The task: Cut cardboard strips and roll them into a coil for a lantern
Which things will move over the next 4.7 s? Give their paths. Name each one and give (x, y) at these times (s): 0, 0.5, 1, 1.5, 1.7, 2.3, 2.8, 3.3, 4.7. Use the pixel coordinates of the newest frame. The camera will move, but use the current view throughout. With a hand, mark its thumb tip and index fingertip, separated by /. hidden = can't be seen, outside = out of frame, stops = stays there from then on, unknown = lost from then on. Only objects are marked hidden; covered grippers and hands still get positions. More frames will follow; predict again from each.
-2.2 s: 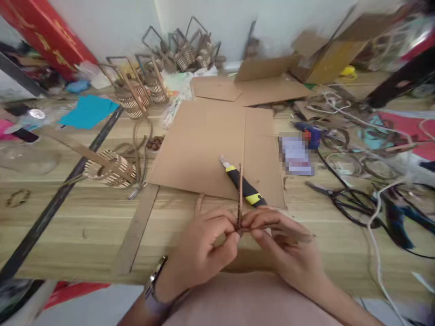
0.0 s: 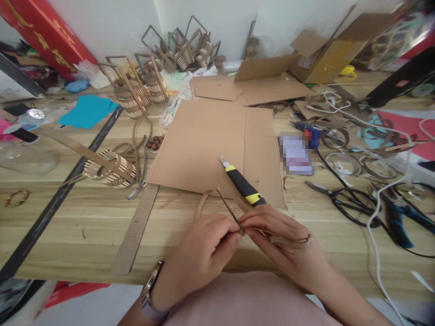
long bent cardboard strip: (238, 223) (241, 226) (241, 227) (241, 228) (241, 227) (242, 227) (241, 228) (240, 225) (235, 209)
left hand: (236, 232)/(237, 245) (239, 236)/(240, 251) (237, 234)/(240, 247) (237, 236)/(239, 250) (238, 235)/(240, 250) (236, 232)/(237, 246) (236, 238)/(239, 251) (232, 232)/(235, 245) (237, 230)/(242, 230)

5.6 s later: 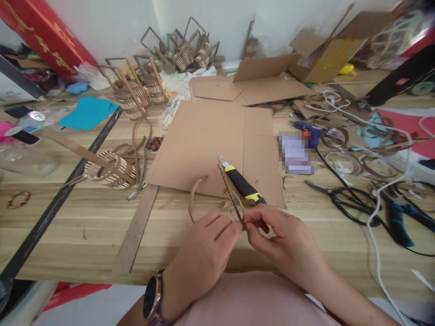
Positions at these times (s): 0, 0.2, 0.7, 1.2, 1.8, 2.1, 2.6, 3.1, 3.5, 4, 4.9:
long bent cardboard strip: (237, 212) (240, 212) (236, 212) (237, 207) (238, 202) (239, 205) (236, 203) (235, 211) (233, 218) (234, 217) (234, 215)
left hand: (237, 231)/(243, 235) (236, 228)/(244, 234) (241, 235)/(242, 234) (236, 224)/(243, 232) (230, 220)/(238, 232) (230, 223)/(238, 233) (230, 214)/(232, 233) (230, 215)/(227, 243) (232, 220)/(226, 245) stops
right hand: (253, 222)/(249, 232) (253, 219)/(249, 231) (250, 220)/(247, 232) (246, 215)/(245, 224) (245, 216)/(244, 225) (246, 215)/(245, 226) (245, 216)/(242, 224) (246, 218)/(236, 221) (244, 220)/(240, 232) stops

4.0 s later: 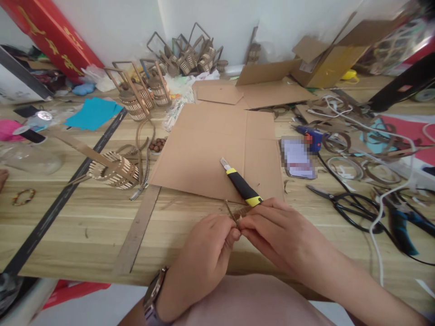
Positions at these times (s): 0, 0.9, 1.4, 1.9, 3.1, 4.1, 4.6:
long bent cardboard strip: (235, 219) (235, 217) (236, 218) (241, 213) (241, 216) (241, 212) (244, 211)
right hand: (246, 223)/(242, 234) (246, 220)/(244, 236) (250, 222)/(248, 239) (251, 216)/(251, 231) (245, 224)/(248, 236) (243, 227)/(241, 244) (248, 230)/(245, 245)

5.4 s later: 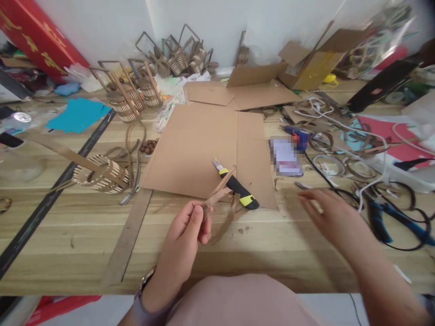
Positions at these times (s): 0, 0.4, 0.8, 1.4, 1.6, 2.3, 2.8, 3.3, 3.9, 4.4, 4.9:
long bent cardboard strip: (219, 195) (223, 192) (227, 198) (225, 204) stops
black-handled scissors: (333, 197) (329, 199) (313, 203) (254, 244) (255, 248) (264, 249) (263, 242) (260, 241) (264, 242) (265, 245) (265, 247)
left hand: (203, 202)/(210, 214) (215, 201)/(219, 209) (219, 200)/(219, 219) (220, 207)/(218, 228) (221, 207)/(219, 229) (221, 210)/(219, 231) (219, 206)/(221, 223) (221, 207)/(214, 234) (217, 210)/(220, 231) (218, 213)/(222, 234) (219, 214)/(219, 240)
right hand: (301, 201)/(297, 199) (335, 202)/(332, 195) (309, 205)/(299, 189) (261, 246)/(247, 217) (265, 246)/(248, 219) (262, 251)/(246, 223) (264, 243)/(250, 221) (269, 241)/(252, 219) (265, 241)/(247, 221) (265, 244)/(246, 223) (266, 246)/(245, 224)

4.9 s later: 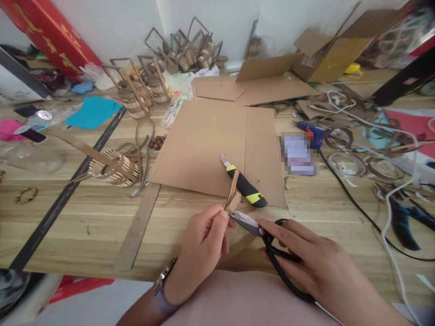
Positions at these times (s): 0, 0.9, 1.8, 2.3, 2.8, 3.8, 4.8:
long bent cardboard strip: (232, 201) (235, 205) (227, 207) (229, 206) (243, 209) (245, 216) (247, 231)
black-handled scissors: (273, 244) (276, 244) (279, 258) (306, 248) (331, 231) (336, 234) (336, 234)
left hand: (225, 210)/(225, 235) (229, 212)/(232, 237) (225, 216)/(227, 245) (226, 215)/(230, 243) (239, 226)/(237, 248) (241, 230)/(245, 239) (239, 239)/(238, 249)
right hand: (273, 244)/(252, 221) (275, 246)/(256, 224) (257, 266)/(244, 244) (286, 250)/(276, 229) (315, 225)/(306, 213) (258, 224)/(251, 230) (262, 227)/(257, 237)

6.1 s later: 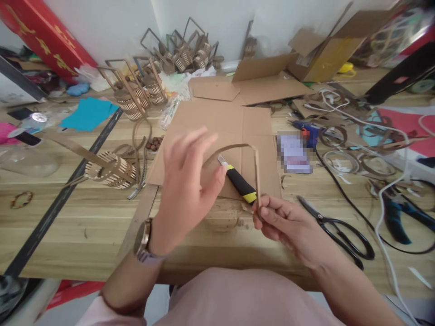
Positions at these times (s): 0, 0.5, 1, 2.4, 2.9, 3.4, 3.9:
long bent cardboard strip: (250, 149) (236, 154) (230, 160) (245, 173) (255, 174) stops
left hand: (221, 167)/(220, 144) (250, 211)/(241, 225) (247, 205)/(237, 222) (237, 224)/(239, 239) (235, 225)/(237, 239) (233, 225)/(231, 242) (231, 227)/(229, 244)
right hand: (258, 204)/(256, 215) (245, 203)/(249, 216) (251, 215)/(244, 218) (247, 219)/(246, 230) (245, 219)/(243, 229) (244, 219)/(243, 233) (245, 222)/(244, 237)

